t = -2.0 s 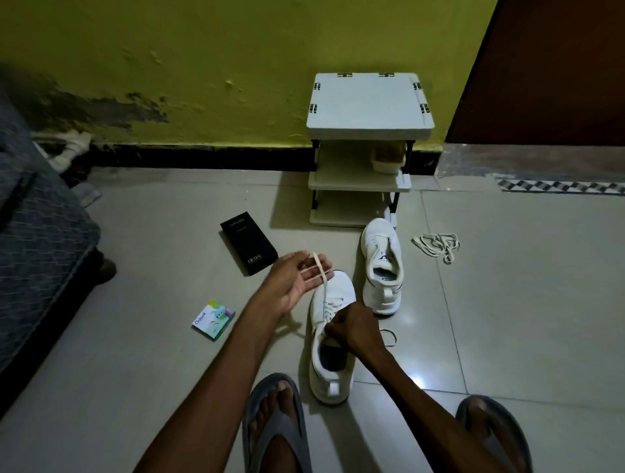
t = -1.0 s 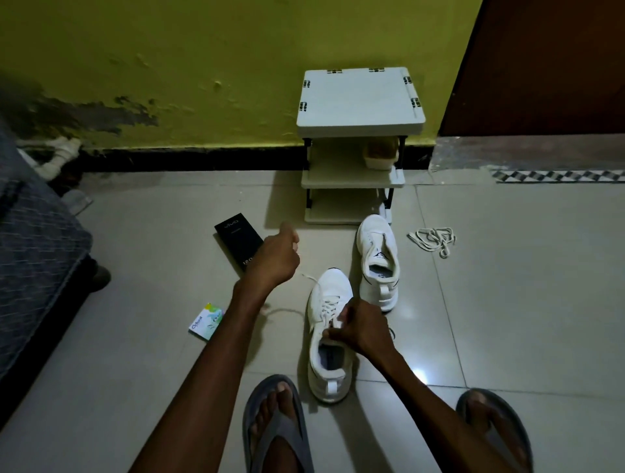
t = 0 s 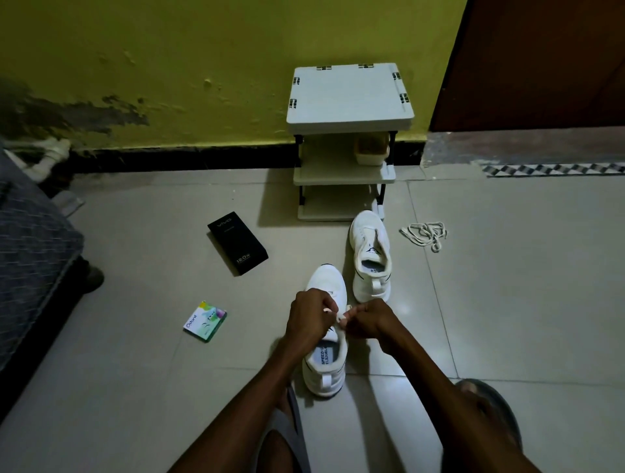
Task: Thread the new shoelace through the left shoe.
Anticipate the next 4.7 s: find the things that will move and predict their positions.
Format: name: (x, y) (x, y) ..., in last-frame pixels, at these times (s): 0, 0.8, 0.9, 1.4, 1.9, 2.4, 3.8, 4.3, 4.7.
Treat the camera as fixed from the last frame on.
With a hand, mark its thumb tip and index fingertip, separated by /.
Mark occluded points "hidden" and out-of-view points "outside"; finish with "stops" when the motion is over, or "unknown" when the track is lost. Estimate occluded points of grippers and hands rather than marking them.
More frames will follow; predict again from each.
white shoelace: (339, 315) (327, 312) (327, 312) (331, 319) (332, 312) (351, 310) (342, 319) (338, 314) (324, 299)
left hand: (329, 315)/(337, 314) (332, 317)/(325, 310) (331, 316)/(324, 310) (341, 322)/(331, 314) (330, 323)/(333, 311) (328, 324)/(334, 306) (311, 318)/(320, 310) (329, 314)/(333, 302) (314, 273)/(313, 280)
right hand: (345, 322)/(345, 325) (346, 324)/(345, 325) (345, 326)/(345, 326) (340, 328)/(340, 323) (343, 323)/(339, 324) (365, 255)/(358, 258) (361, 306)/(361, 306) (348, 305)/(355, 312) (340, 294)/(357, 306)

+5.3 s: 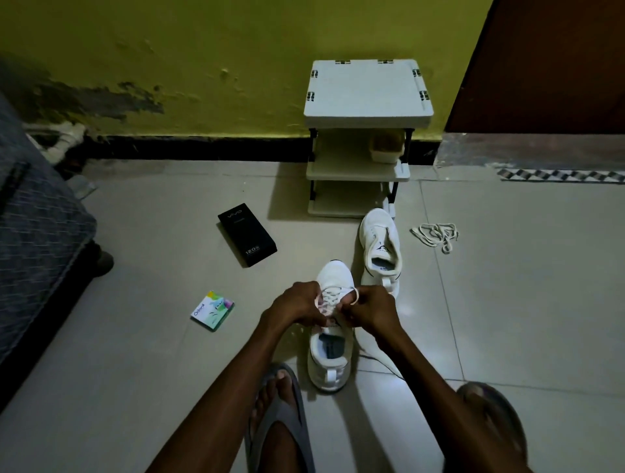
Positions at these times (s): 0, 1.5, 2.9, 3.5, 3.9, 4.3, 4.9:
white shoelace: (333, 297) (323, 308) (320, 310) (326, 305) (314, 297) (321, 292) (323, 284)
left hand: (328, 325)/(320, 302) (314, 322)/(308, 297) (315, 316)/(319, 309) (319, 313)/(316, 297) (256, 225)/(235, 216) (277, 189)/(278, 185) (297, 164)/(299, 154)
right hand: (343, 306)/(347, 313) (322, 325)/(327, 325) (329, 348)/(329, 331) (328, 316)/(336, 306) (337, 318)/(344, 307) (334, 323)/(341, 311) (324, 325)/(345, 308)

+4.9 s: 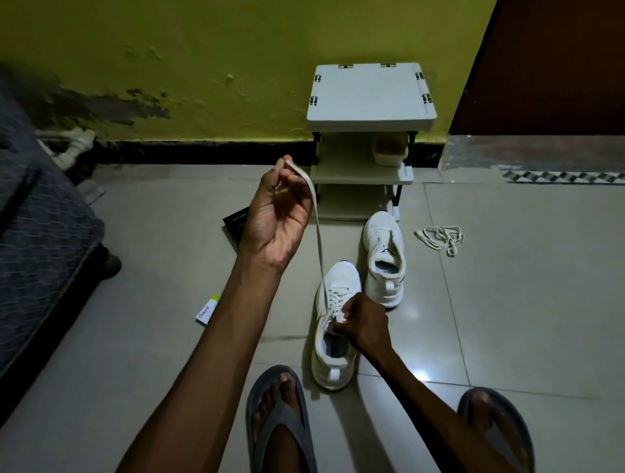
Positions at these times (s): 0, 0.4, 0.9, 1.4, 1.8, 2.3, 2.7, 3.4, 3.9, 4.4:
white sneaker: (336, 325) (336, 324) (337, 327) (338, 326) (335, 320) (337, 319) (338, 319) (337, 318) (338, 311) (337, 311)
white shoelace: (324, 288) (334, 282) (332, 315) (338, 314) (340, 314) (338, 300) (338, 298) (338, 299) (340, 296) (351, 300)
left hand: (299, 170)/(301, 159) (329, 180)/(330, 172) (328, 301)/(337, 297) (340, 299)/(343, 295) (338, 329)/(341, 316) (334, 314)/(326, 306) (343, 314)/(339, 318) (345, 313)/(340, 316) (338, 304)/(336, 311) (349, 319)/(336, 313)
right hand: (328, 329)/(348, 312) (329, 328)/(349, 314) (342, 333)/(358, 323) (348, 339)/(362, 334) (345, 324)/(350, 317) (346, 320)/(350, 322) (351, 319)/(352, 325) (350, 318)/(351, 323) (346, 308)/(347, 312) (365, 257)/(362, 261)

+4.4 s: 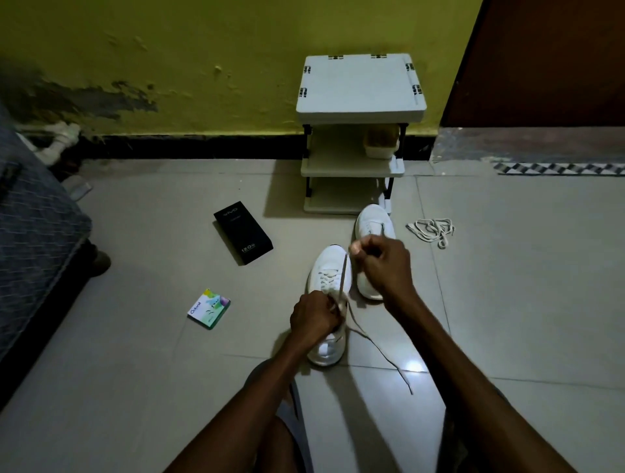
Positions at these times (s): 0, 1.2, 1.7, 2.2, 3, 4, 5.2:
white shoelace: (342, 293) (348, 292) (350, 300) (339, 290) (340, 280) (335, 288) (331, 286)
left hand: (341, 311)/(328, 306) (334, 304)/(325, 292) (328, 306)/(329, 288) (329, 304)/(329, 284) (341, 259)/(340, 264) (331, 285)/(334, 289) (326, 311)/(324, 302)
right hand: (356, 249)/(352, 253) (370, 282)/(365, 281) (377, 314)/(386, 309) (354, 295)/(358, 298) (379, 288)/(380, 291) (342, 286)/(345, 267) (332, 318)/(336, 313)

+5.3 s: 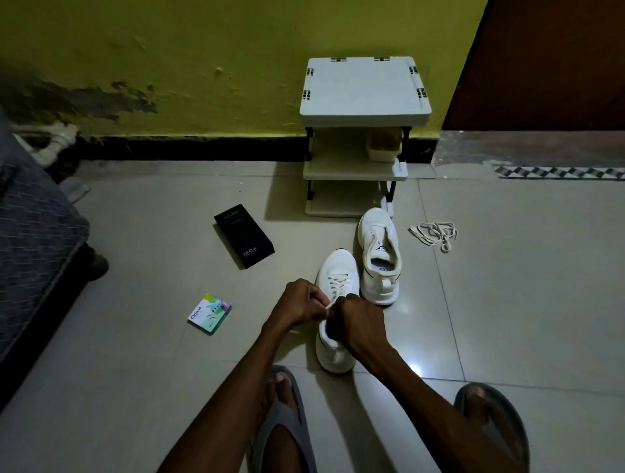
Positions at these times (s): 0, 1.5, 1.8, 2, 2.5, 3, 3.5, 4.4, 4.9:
left hand: (326, 316)/(329, 308) (324, 308)/(324, 308) (327, 309)/(330, 310) (325, 311)/(328, 310) (328, 315)/(328, 312) (329, 318)/(329, 311) (325, 306)/(326, 311) (322, 293)/(316, 295) (295, 251)/(307, 260)
right hand: (337, 324)/(340, 319) (337, 326)/(338, 319) (338, 337)/(342, 326) (339, 336)/(341, 325) (339, 341)/(344, 326) (331, 318)/(337, 309) (338, 311)/(342, 312) (335, 312)/(343, 310) (338, 324)/(355, 303)

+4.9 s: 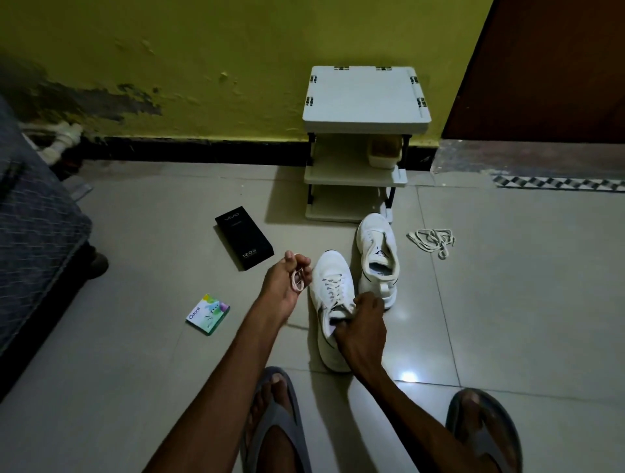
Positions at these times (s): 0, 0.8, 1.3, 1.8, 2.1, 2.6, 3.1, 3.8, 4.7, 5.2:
white shoelace: (329, 292) (334, 296) (336, 297) (335, 303) (334, 293) (336, 284) (339, 280) (335, 288) (333, 284) (336, 290)
left hand: (295, 254)/(306, 262) (331, 306)/(320, 303) (332, 304)/(320, 306) (309, 290)/(314, 298) (311, 241)/(318, 245) (331, 226)/(340, 234) (337, 206)/(346, 209) (319, 289)/(307, 296) (333, 260)/(339, 264) (338, 305)/(336, 291)
right hand: (336, 326)/(353, 306) (351, 308)/(360, 313) (357, 309)/(368, 308) (364, 312)/(367, 320) (373, 273)/(359, 273) (364, 224)/(356, 229) (354, 211)/(351, 213) (368, 294)/(368, 292) (323, 295)/(336, 309) (343, 285)/(352, 300)

